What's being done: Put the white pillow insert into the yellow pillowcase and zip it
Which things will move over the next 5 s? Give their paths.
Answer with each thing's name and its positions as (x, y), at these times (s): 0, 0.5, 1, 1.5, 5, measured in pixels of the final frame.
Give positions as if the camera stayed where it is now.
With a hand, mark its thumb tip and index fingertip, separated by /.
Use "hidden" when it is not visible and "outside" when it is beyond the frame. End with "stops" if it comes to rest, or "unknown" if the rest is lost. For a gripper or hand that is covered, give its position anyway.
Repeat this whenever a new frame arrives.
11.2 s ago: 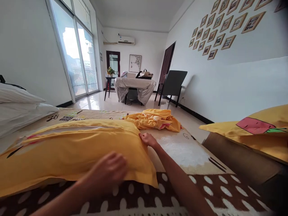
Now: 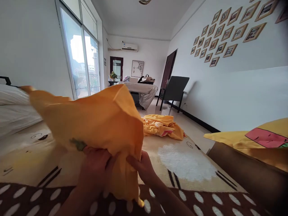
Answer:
pillow in yellow pillowcase: (97, 129) (114, 141) (122, 144) (121, 145) (114, 162)
left hand: (113, 154)/(110, 161) (110, 145)/(105, 156) (112, 162)/(115, 155) (113, 154)/(109, 160) unknown
right hand: (127, 156)/(127, 158) (125, 160)/(126, 159) (142, 143)/(140, 139) (142, 145)/(141, 144) (177, 137)/(177, 146)

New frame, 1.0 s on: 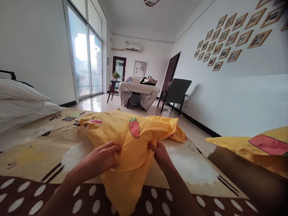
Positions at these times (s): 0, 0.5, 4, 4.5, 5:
pillow in yellow pillowcase: (126, 144) (126, 145) (116, 162) (130, 162) (131, 163)
left hand: (116, 161)/(120, 154) (118, 153)/(114, 159) unknown
right hand: (146, 144)/(144, 140) (146, 146)/(145, 144) (180, 140)/(180, 148) (193, 158)/(193, 163) (158, 143)/(156, 139)

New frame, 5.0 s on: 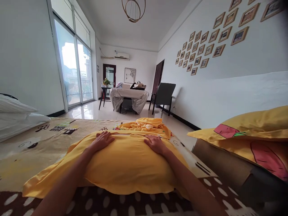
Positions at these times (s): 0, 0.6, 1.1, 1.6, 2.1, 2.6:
pillow in yellow pillowcase: (122, 161) (112, 168) (102, 132) (111, 140) (111, 142) (110, 144)
left hand: (114, 137)/(113, 136) (93, 117)/(87, 126) unknown
right hand: (143, 140)/(143, 137) (156, 143)/(165, 146) (160, 135)/(158, 139) (154, 142)/(154, 131) (158, 137)/(154, 137) (153, 145)/(156, 149)

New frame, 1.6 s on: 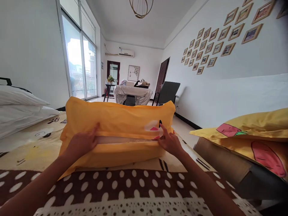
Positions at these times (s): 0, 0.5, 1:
left hand: (94, 135)/(95, 123) (86, 132)/(93, 131) (100, 137)/(98, 137)
right hand: (159, 137)/(158, 127) (163, 133)/(159, 132) (157, 139)/(160, 143)

